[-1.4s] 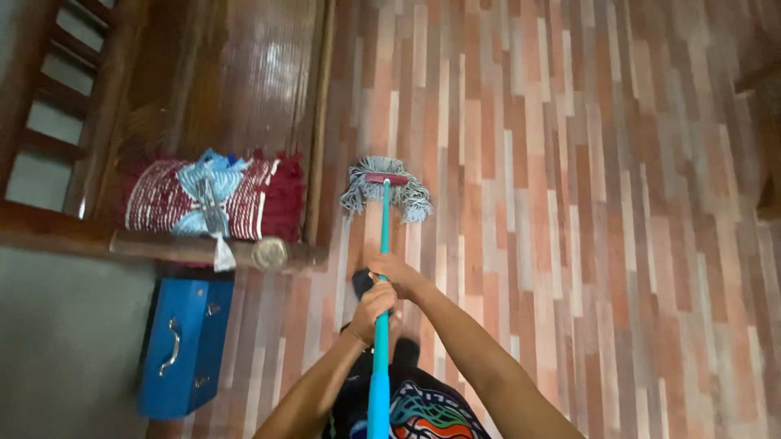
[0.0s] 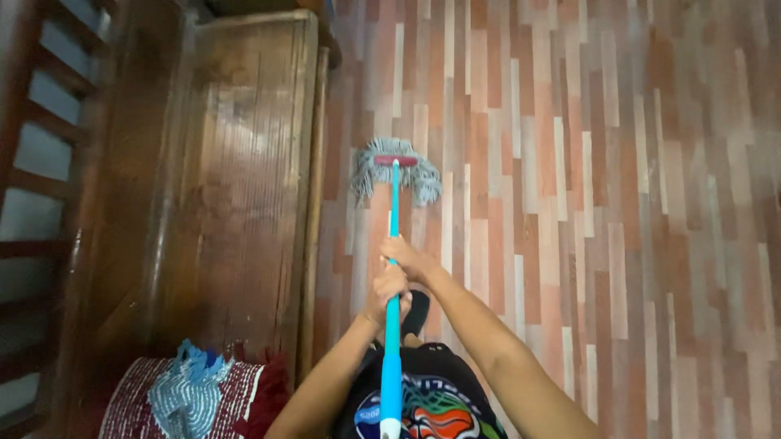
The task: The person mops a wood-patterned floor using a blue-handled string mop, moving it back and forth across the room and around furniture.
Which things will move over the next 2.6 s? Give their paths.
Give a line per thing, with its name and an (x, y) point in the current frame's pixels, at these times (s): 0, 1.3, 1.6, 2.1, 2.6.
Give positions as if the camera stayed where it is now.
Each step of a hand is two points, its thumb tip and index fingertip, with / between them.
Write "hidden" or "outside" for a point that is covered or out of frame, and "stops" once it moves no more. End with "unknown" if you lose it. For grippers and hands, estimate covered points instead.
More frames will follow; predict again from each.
blue-handled string mop: (394, 226) (383, 10) (387, 21) (396, 99) (403, 185)
left hand: (413, 291)/(402, 297) (388, 33)/(381, 52) (393, 44)/(384, 63) (411, 143)/(401, 158) (419, 247)/(407, 255)
right hand: (380, 261)/(383, 261) (367, 73)/(375, 75) (368, 82)/(378, 86) (379, 153)/(389, 154) (385, 234)/(396, 232)

